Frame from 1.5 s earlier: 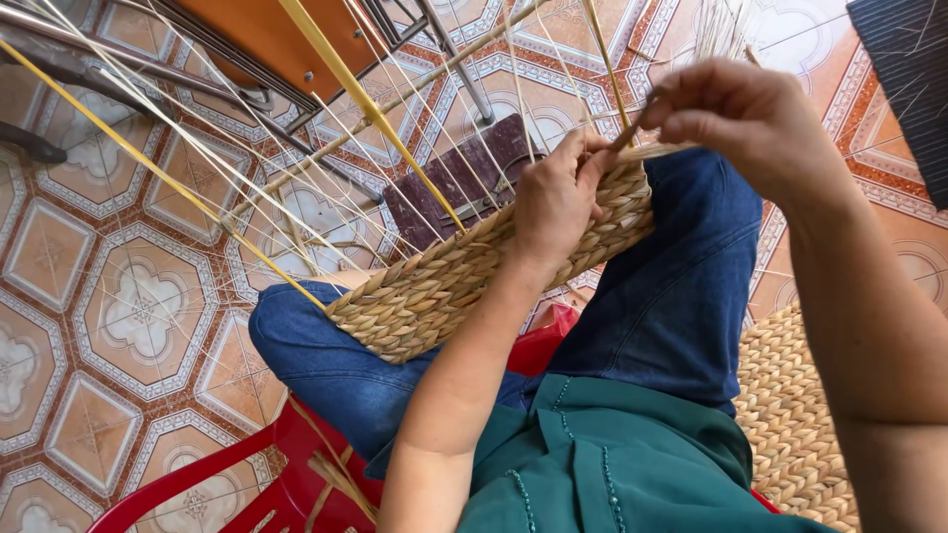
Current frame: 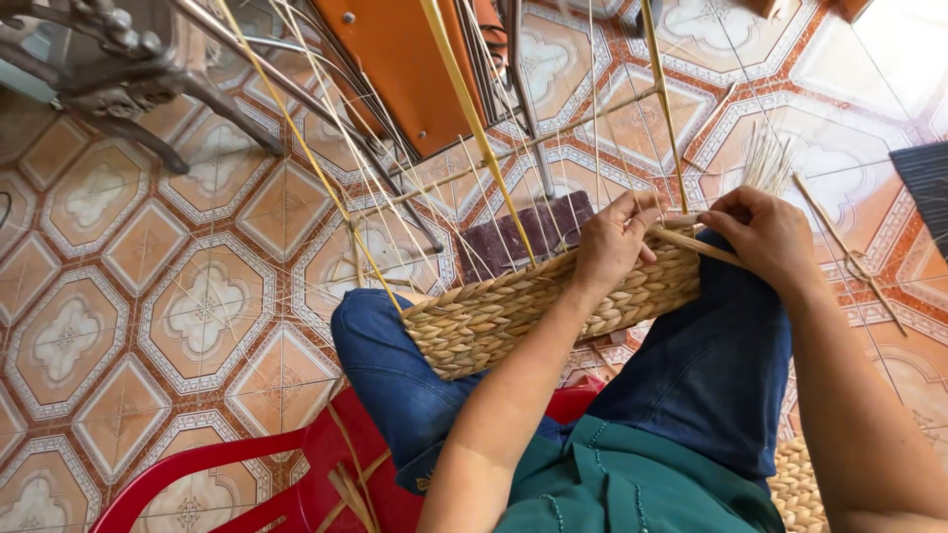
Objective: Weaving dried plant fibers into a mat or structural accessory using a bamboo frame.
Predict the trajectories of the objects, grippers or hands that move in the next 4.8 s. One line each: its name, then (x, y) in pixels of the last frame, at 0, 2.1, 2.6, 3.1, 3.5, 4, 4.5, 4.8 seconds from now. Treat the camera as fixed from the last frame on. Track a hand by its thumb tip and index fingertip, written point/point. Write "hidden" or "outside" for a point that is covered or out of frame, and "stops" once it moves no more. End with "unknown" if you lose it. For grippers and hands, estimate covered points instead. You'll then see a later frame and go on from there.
woven fiber mat on bamboo frame: (548, 303) hidden (563, 279) (547, 296) stops
short dried fiber strand: (696, 244) hidden hidden (739, 267) (729, 263) (678, 247) (697, 227) (699, 226)
long dried fiber strand: hidden (175, 428) (635, 253) outside (619, 274) (674, 220) (685, 205) (668, 147)
left hand: (659, 209)/(663, 197) (197, 452)/(202, 440) (589, 286)/(589, 262) (665, 221)/(660, 209) (660, 238)/(655, 231) (659, 214)/(649, 208) (685, 235)/(671, 228) (667, 210)/(655, 213)

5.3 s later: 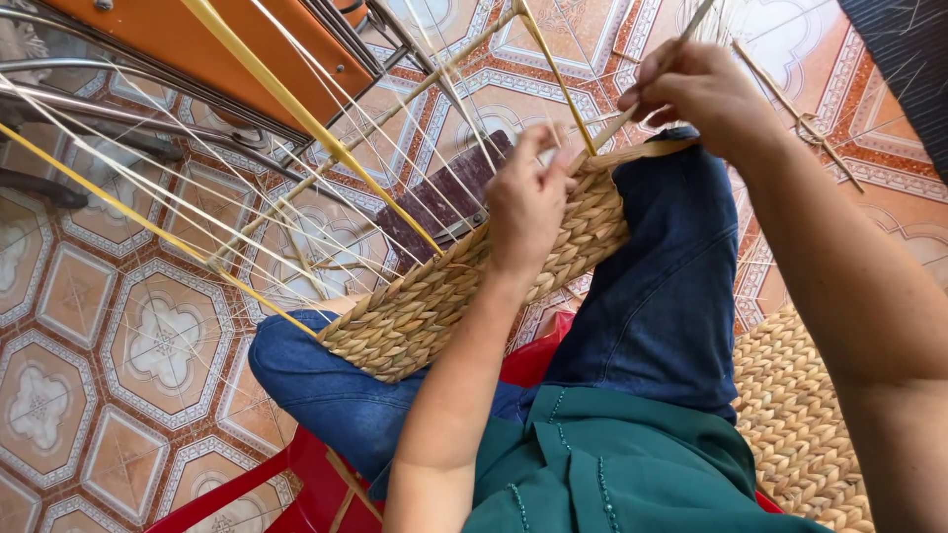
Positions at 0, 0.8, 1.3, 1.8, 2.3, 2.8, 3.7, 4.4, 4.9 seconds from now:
short dried fiber strand: (644, 150) (662, 102) (519, 145) (628, 244) (623, 241) (504, 123) (452, 193) hidden hidden
long dried fiber strand: (667, 62) (534, 130) (500, 120) (539, 124) (533, 239) (482, 372) (559, 297) (515, 318) (529, 233)
left hand: (570, 147)/(566, 136) (583, 143)/(586, 141) (562, 137)/(554, 135) (572, 187)/(549, 185) (489, 316)/(510, 336) (550, 169)/(550, 143) (519, 197)/(518, 190) (531, 186)/(526, 194) (554, 172)/(545, 147)
right hand: (648, 81)/(644, 80) (610, 141)/(605, 135) (599, 150)/(579, 132) (590, 161)/(570, 154) (591, 165)/(571, 146) (573, 146)/(570, 127) (565, 144)/(572, 137) (554, 180)/(544, 162) (556, 152)/(560, 143)

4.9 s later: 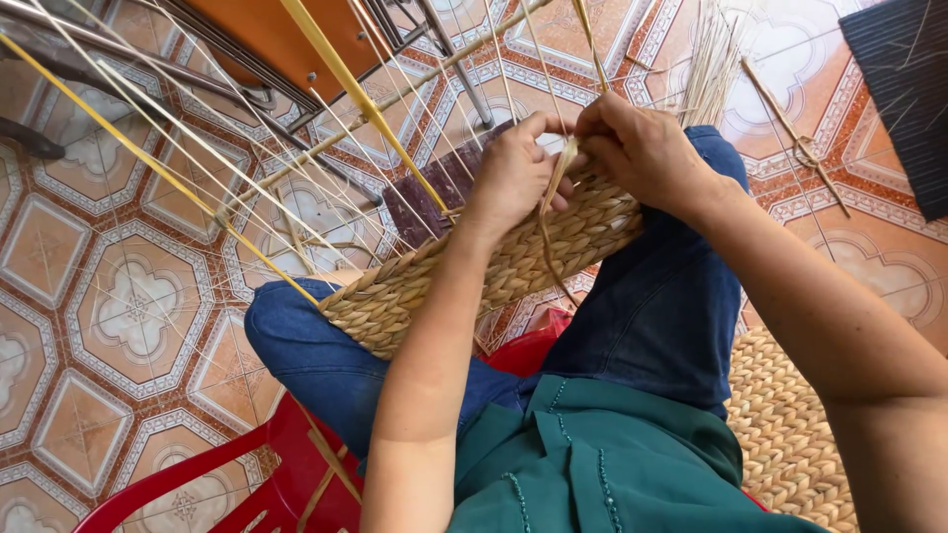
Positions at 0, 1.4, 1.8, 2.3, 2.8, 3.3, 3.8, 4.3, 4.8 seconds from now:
short dried fiber strand: hidden (552, 117) (536, 120) (515, 124) (556, 99) (535, 116) (481, 156) (477, 203) (476, 191)
long dried fiber strand: (548, 215) (452, 177) (513, 176) (521, 234) (408, 289) (537, 210) (539, 209) (524, 230) (541, 191)
left hand: (581, 155)/(572, 131) (581, 247)/(538, 193) (514, 194)/(505, 177) (484, 299)/(470, 310) (553, 170)/(547, 151) (530, 183)/(524, 162) (536, 189)/(526, 166) (474, 209)/(472, 200) (528, 200)/(519, 182)
right hand: (584, 135)/(589, 127) (587, 113)/(587, 103) (565, 165)/(558, 153) (567, 149)/(573, 136) (570, 143)/(575, 133) (557, 167)/(553, 153) (550, 173)/(548, 155) (649, 82)/(639, 84) (572, 129)/(560, 124)

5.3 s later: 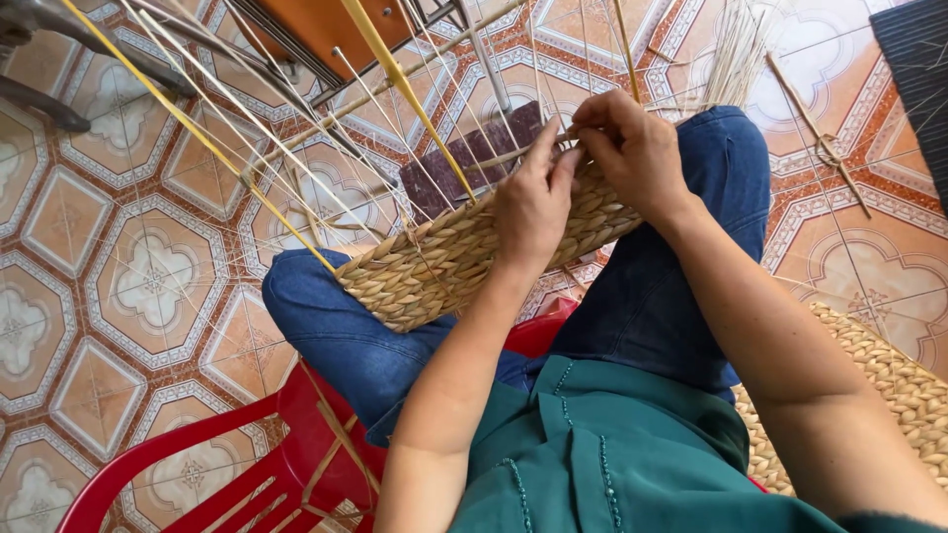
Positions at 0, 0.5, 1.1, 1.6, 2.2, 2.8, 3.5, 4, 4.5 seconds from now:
long dried fiber strand: (567, 152) (564, 186) (585, 147) (578, 128) (734, 130) (613, 322) stops
thin dried fiber strand: (317, 392) (317, 392) (317, 392) (317, 392) (317, 392) (317, 392) (317, 392) (317, 392) (226, 432)
left hand: (576, 150)/(560, 121) (533, 151)/(537, 145) (600, 169)/(600, 157) (587, 178)/(589, 150) (479, 176)/(457, 152) (559, 172)/(548, 179) (395, 265)/(393, 252) (310, 421)/(297, 427) (234, 430)/(236, 423)
right hand: (584, 128)/(587, 113) (603, 201)/(574, 189) (585, 148)/(576, 128) (622, 138)/(618, 121) (777, 200)/(762, 190) (683, 249)/(647, 241) (664, 122)/(665, 116) unknown

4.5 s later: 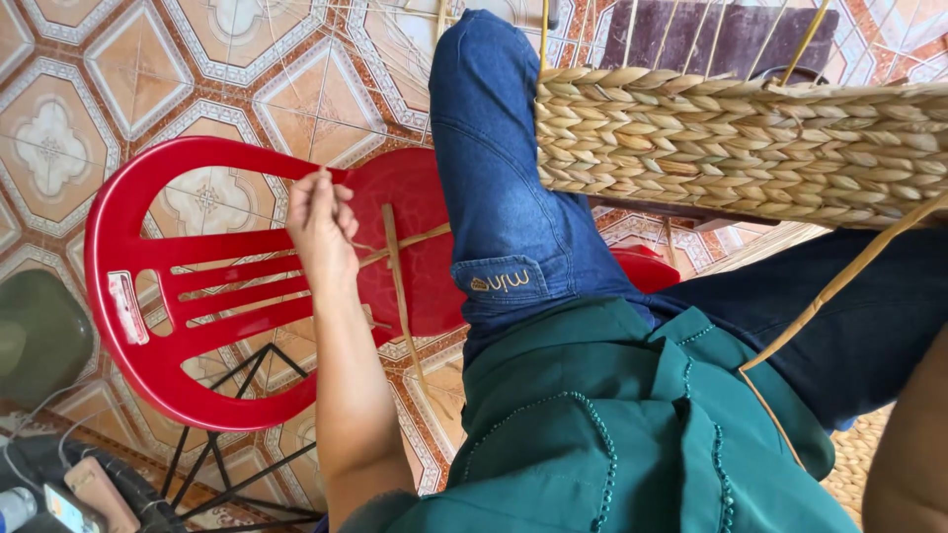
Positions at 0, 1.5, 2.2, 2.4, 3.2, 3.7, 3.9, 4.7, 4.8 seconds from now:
woven fiber mat on bamboo frame: hidden (813, 151) (767, 156) (767, 154) (743, 161) (764, 154) (748, 156) stops
long dried fiber strand: (807, 314) (807, 314) (807, 314) (807, 314) (802, 306) (757, 184) (871, 77) (924, 174) (902, 125)
thin dried fiber strand: (321, 178) (698, 195) outside outside outside (870, 184) (897, 175) (884, 222) (883, 222)
left hand: (329, 180)/(334, 174) (703, 214)/(713, 182) outside outside outside (917, 103)/(902, 115) outside outside (946, 83)/outside

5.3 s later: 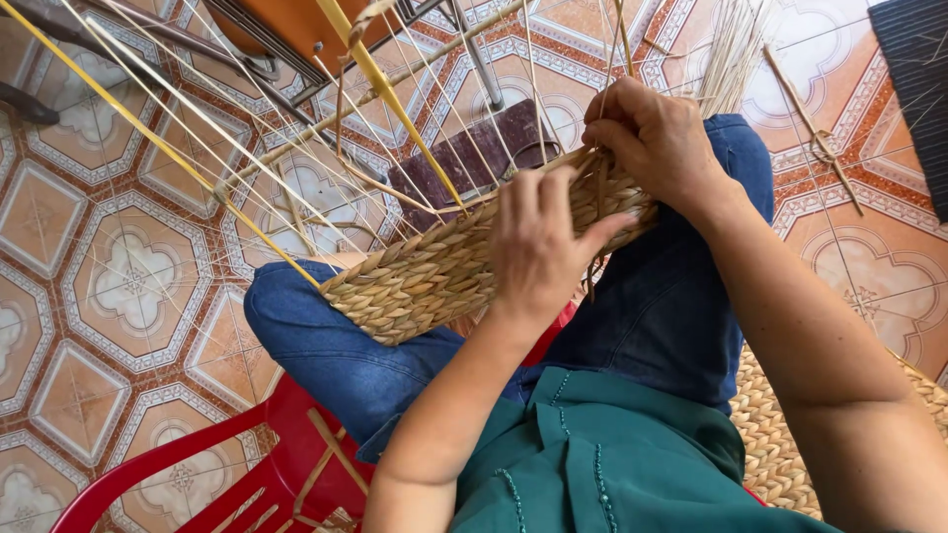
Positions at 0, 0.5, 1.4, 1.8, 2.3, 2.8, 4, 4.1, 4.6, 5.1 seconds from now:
long dried fiber strand: (370, 181) (362, 180) (411, 178) (407, 176) (482, 260) (494, 219) (523, 207) (521, 208) (510, 213) (512, 217)
thin dried fiber strand: (597, 230) (556, 163) (457, 118) (448, 169) (498, 209) hidden (484, 152) (485, 159) (475, 88) (389, 183)
left hand: (620, 215)/(564, 179) (560, 179)/(549, 159) (527, 158)/(553, 112) (545, 178)/(530, 162) (407, 282)/(394, 276) (553, 194)/(558, 155) (536, 121)/(533, 130) (524, 120)/(526, 129) (455, 124)/(501, 119) (502, 205)/(489, 194)
right hand: (592, 125)/(600, 116) (579, 161)/(568, 136) (574, 136)/(570, 128) (572, 145)/(571, 130) (572, 134)/(581, 126) (595, 121)/(586, 113) (561, 137)/(561, 128) (559, 135)/(559, 127) (558, 138)/(557, 130) (543, 162)/(544, 152)

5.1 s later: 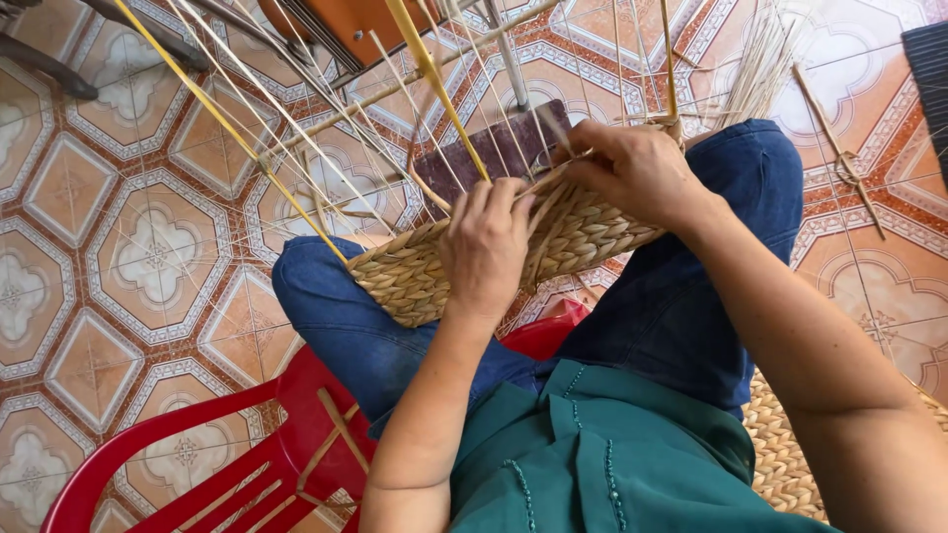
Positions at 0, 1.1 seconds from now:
long dried fiber strand: (541, 210) (436, 264)
left hand: (529, 200)/(518, 188) (272, 392)/(259, 388)

